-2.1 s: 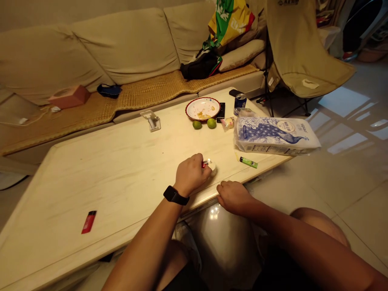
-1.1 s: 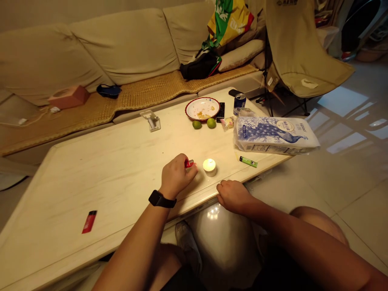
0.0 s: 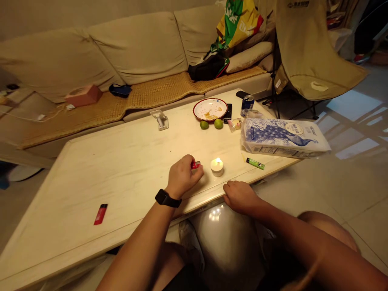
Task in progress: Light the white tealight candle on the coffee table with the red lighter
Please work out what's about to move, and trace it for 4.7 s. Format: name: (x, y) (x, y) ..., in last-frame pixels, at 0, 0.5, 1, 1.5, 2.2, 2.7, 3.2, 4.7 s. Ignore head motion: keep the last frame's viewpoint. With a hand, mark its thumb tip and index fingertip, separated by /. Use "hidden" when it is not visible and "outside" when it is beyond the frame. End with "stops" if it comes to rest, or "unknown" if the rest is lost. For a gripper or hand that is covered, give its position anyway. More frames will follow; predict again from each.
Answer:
red lighter: (195, 165) (203, 169) (201, 165) (212, 163) (205, 161) (191, 163) stops
left hand: (201, 167)/(195, 166) (208, 171)/(202, 170) (205, 167)/(200, 166) (214, 164)/(210, 164) (210, 163)/(204, 162) (197, 163)/(192, 164) stops

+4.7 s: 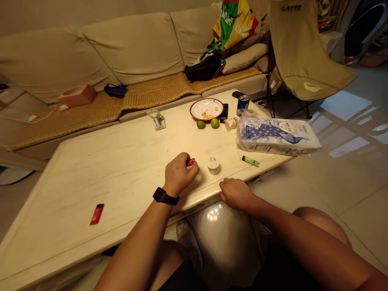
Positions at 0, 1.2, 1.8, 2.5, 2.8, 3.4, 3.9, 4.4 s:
red lighter: (190, 162) (209, 161) (193, 161) (193, 161) (193, 161) (195, 161) (196, 162) (201, 162)
left hand: (194, 164)/(190, 164) (212, 162)/(208, 161) (199, 161)/(193, 162) (199, 162)/(193, 163) (198, 162)/(193, 163) (200, 163)/(195, 163) (201, 163)/(196, 163) (205, 163)/(200, 164)

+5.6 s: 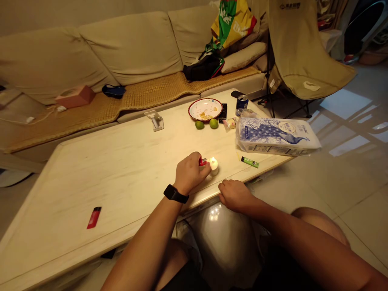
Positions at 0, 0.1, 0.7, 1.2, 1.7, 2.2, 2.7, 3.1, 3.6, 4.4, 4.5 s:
red lighter: (202, 162) (197, 161) (183, 164) (184, 164) (184, 164) (200, 163) (208, 162) (206, 162) (191, 163) (192, 165) (193, 165)
left hand: (207, 163)/(201, 163) (203, 163)/(197, 163) (189, 165)/(183, 165) (190, 165)/(184, 165) (190, 164)/(184, 165) (203, 165)/(198, 165) (210, 163)/(207, 164) (208, 164)/(205, 163) (197, 164)/(191, 164) (199, 167)/(193, 166) (199, 167)/(194, 166)

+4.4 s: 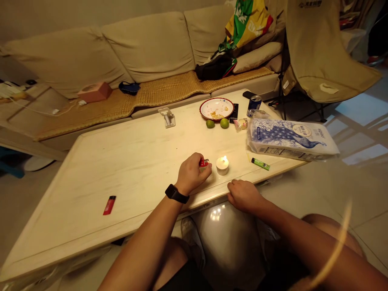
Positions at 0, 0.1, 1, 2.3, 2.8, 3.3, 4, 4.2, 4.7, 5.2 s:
red lighter: (203, 162) (204, 163) (204, 162) (214, 161) (212, 161) (216, 161) (209, 160) (203, 160) (200, 163) (199, 164)
left hand: (209, 164)/(204, 164) (210, 165)/(204, 164) (210, 164)/(204, 163) (217, 163)/(213, 163) (216, 162)/(211, 163) (218, 162)/(216, 163) (215, 162)/(209, 162) (207, 162)/(202, 162) (205, 163)/(200, 163) (204, 164)/(200, 164)

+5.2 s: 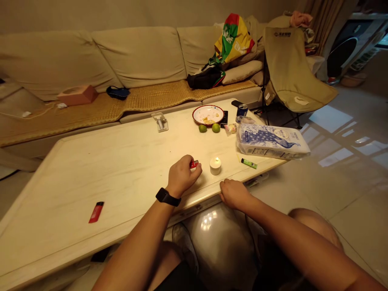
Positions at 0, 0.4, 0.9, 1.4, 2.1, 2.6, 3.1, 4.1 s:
red lighter: (193, 164) (196, 164) (204, 162) (210, 161) (205, 162) (210, 162) (205, 160) (194, 166)
left hand: (199, 164)/(194, 165) (201, 164)/(196, 165) (208, 163)/(204, 163) (212, 162)/(209, 163) (209, 164)/(204, 164) (212, 163)/(208, 163) (209, 162)/(204, 162) (200, 166)/(194, 166)

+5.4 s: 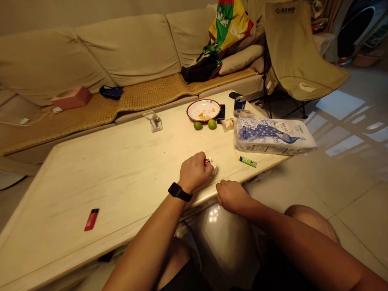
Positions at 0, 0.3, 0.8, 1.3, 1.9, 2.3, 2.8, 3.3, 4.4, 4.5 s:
red lighter: (206, 162) (206, 162) (205, 162) (205, 163) (194, 163) (191, 164) (192, 166) (199, 164) (206, 163) (206, 163)
left hand: (208, 163)/(205, 163) (208, 164)/(205, 163) (207, 164)/(203, 164) (208, 165)/(203, 163) (201, 165)/(194, 165) (197, 165)/(191, 166) (198, 167)/(192, 168) (203, 165)/(198, 166) (208, 164)/(205, 163) (209, 165)/(205, 163)

